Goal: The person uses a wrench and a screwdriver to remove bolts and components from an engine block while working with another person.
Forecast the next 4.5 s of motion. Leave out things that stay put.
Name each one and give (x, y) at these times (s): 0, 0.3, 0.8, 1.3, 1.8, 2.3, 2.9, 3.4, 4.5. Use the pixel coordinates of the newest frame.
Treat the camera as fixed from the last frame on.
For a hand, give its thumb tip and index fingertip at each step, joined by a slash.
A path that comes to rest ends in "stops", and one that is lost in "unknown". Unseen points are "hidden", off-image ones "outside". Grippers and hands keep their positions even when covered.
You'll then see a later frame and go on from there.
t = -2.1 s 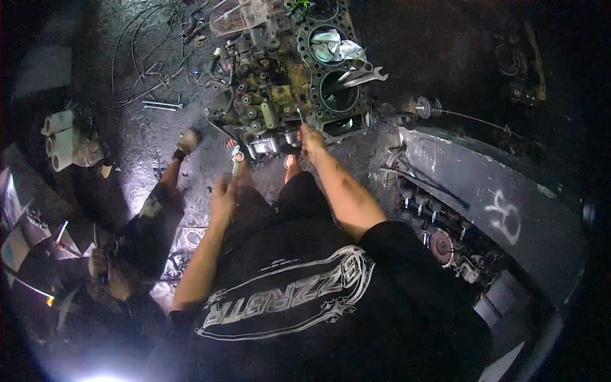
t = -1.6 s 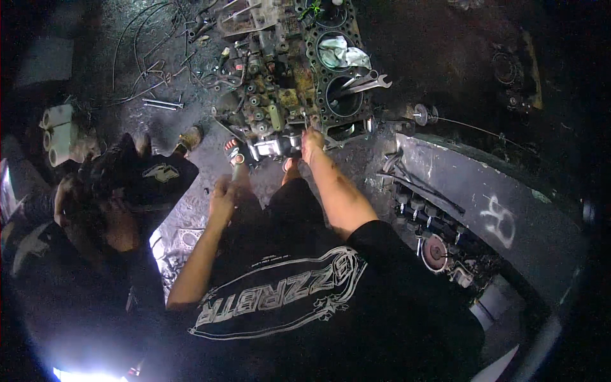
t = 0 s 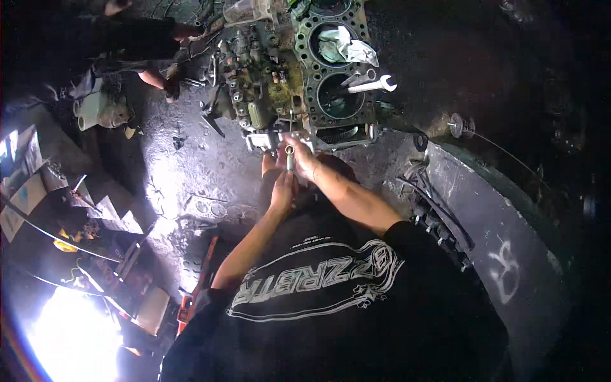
large silver combination wrench: (290, 170) (287, 177) (281, 178) (289, 175) (285, 184) (287, 191) hidden hidden (242, 163)
small slim wrench: (291, 125) (288, 126) (286, 131) (292, 126) (289, 130) (288, 126) (288, 128) (288, 131) (286, 97)
left hand: (291, 170)/(295, 177) (286, 174)/(295, 190) (280, 168)/(292, 185) (287, 177)/(297, 193) (285, 183)/(290, 191) (286, 175)/(292, 179) (283, 183)/(289, 197) (285, 182)/(291, 196) (248, 176)/(246, 184)
right hand: (287, 136)/(281, 145) (282, 138)/(280, 151) (281, 140)/(278, 154) (288, 137)/(282, 148) (292, 130)/(275, 149) (280, 139)/(278, 152) (285, 145)/(276, 158) (289, 145)/(280, 155) (293, 109)/(296, 102)

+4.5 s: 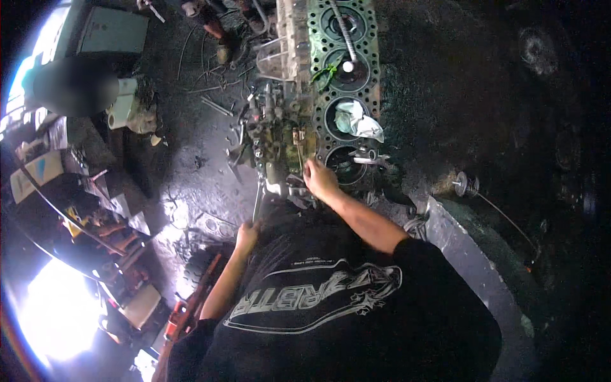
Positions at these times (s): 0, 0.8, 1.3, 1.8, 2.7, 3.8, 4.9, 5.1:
large silver combination wrench: (257, 207) (254, 232) (246, 232) (246, 230) (239, 228) (234, 233) (294, 212) (294, 209)
small slim wrench: (302, 160) (304, 133) (303, 139) (297, 155) (306, 167) stops
left hand: (260, 220)/(257, 224) (257, 243)/(255, 246) (248, 241)/(246, 243) (247, 239)/(245, 240) (239, 239)/(237, 238) (234, 243)/(231, 241) (291, 220)/(295, 226) (292, 214)/(296, 220)
right hand: (306, 172)/(309, 167) (297, 137)/(305, 132) (298, 141)/(306, 142) (298, 139)/(307, 142) (305, 173)/(303, 177) (300, 173)/(297, 173) (302, 171)/(295, 179) (298, 173)/(294, 180)

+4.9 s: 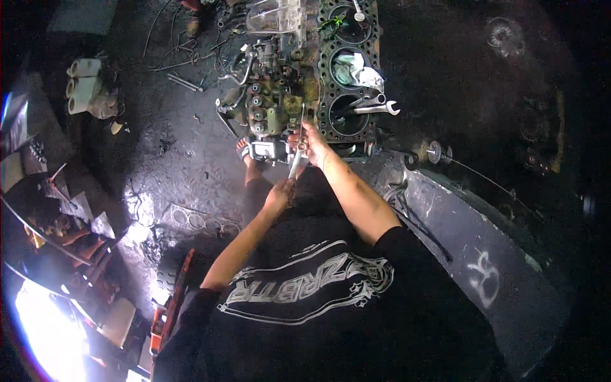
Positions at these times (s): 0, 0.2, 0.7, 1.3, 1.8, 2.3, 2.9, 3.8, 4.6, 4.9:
large silver combination wrench: (293, 172) (293, 168) (292, 166) (285, 174) (279, 106) (242, 166) (234, 183) (195, 222) (249, 232) (251, 223)
small slim wrench: (303, 120) (301, 120) (298, 124) (287, 131) hidden hidden (292, 78) (290, 70) (314, 88) (315, 120)
left hand: (291, 181)/(294, 188) (292, 173)/(296, 181) (291, 172)/(294, 179) (279, 187)/(287, 185) (283, 122)/(284, 131) (249, 177)/(238, 178) (245, 198)/(235, 198) (200, 231)/(197, 235) (260, 243)/(257, 243) (265, 233)/(257, 235)
right hand: (303, 122)/(294, 133) (298, 125)/(292, 135) (288, 163)/(274, 180) (283, 175)/(276, 184) (298, 105)/(286, 117) (280, 122)/(277, 127) (284, 81)/(286, 89) (287, 76)/(294, 84) (315, 75)/(313, 79) (323, 167)/(314, 160)

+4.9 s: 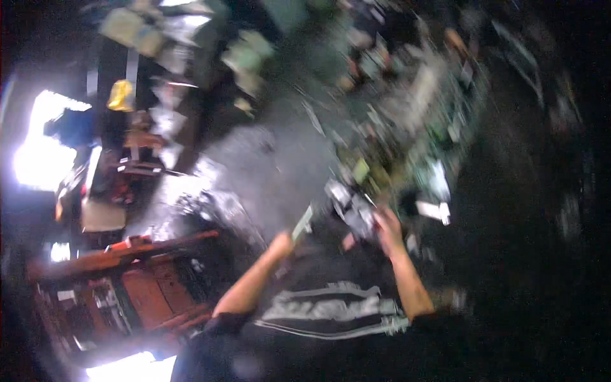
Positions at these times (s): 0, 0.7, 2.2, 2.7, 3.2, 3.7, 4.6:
large silver combination wrench: (299, 228) (357, 231) (420, 171) stops
small slim wrench: (392, 192) (349, 244) (387, 191) (371, 174) (384, 191) (382, 190) (378, 188)
left hand: (302, 241)/(293, 241) (344, 240)/(353, 242) (389, 192)/(384, 187) (379, 183)/(381, 175) (378, 205)/(378, 197) (402, 166)/(398, 160) (386, 186)/(380, 186)
right hand: (379, 216)/(376, 210) (360, 246)/(354, 243) (418, 172)/(424, 171) stops

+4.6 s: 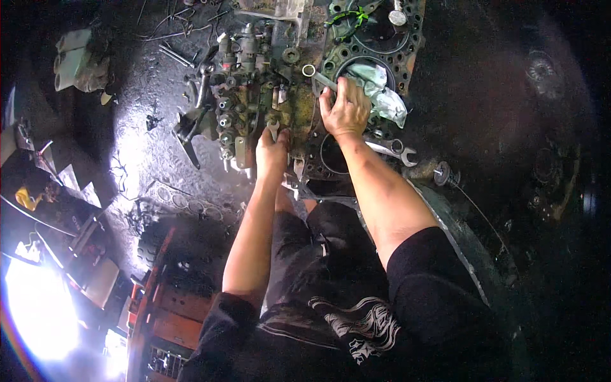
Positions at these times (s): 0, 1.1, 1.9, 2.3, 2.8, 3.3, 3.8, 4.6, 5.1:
large silver combination wrench: (328, 83) (335, 84) (333, 78) (336, 71) (347, 66) (343, 69) (341, 78) (338, 92) (327, 76)
small slim wrench: (274, 135) (284, 137) (284, 128) hidden hidden hidden hidden (281, 108) (277, 111)
left hand: (284, 130)/(277, 127) (289, 136)/(276, 132) (291, 127)/(282, 125) (305, 133)/(288, 134) (292, 126)/(288, 120) (293, 125)/(290, 122) (281, 120)/(274, 115) (291, 113)/(272, 113) (285, 115)/(273, 117)
right hand: (327, 90)/(340, 83) (333, 90)/(346, 79) (331, 85)/(345, 78) (333, 85)/(350, 74) (341, 75)/(358, 63) (337, 78)/(353, 71) (323, 80)/(339, 74) (327, 85)/(344, 82) (326, 82)/(339, 81)

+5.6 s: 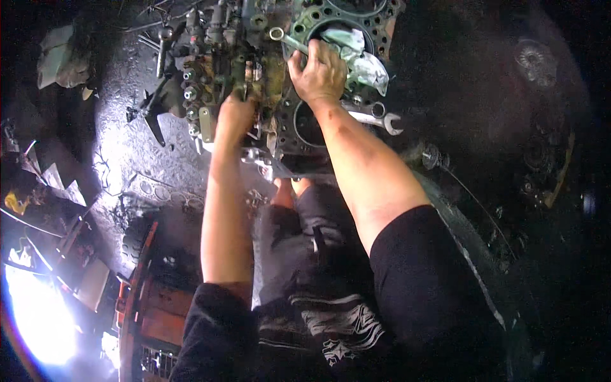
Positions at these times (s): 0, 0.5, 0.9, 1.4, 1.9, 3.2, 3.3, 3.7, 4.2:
small slim wrench: (245, 93) (223, 80) (248, 123) (243, 134) (240, 137) hidden hidden hidden hidden
left hand: (253, 89)/(243, 95) (246, 78)/(230, 76) (251, 124)/(246, 117) (251, 126)/(253, 129) (249, 120)/(253, 119) (254, 126)/(248, 122) (256, 125)/(253, 120) stops

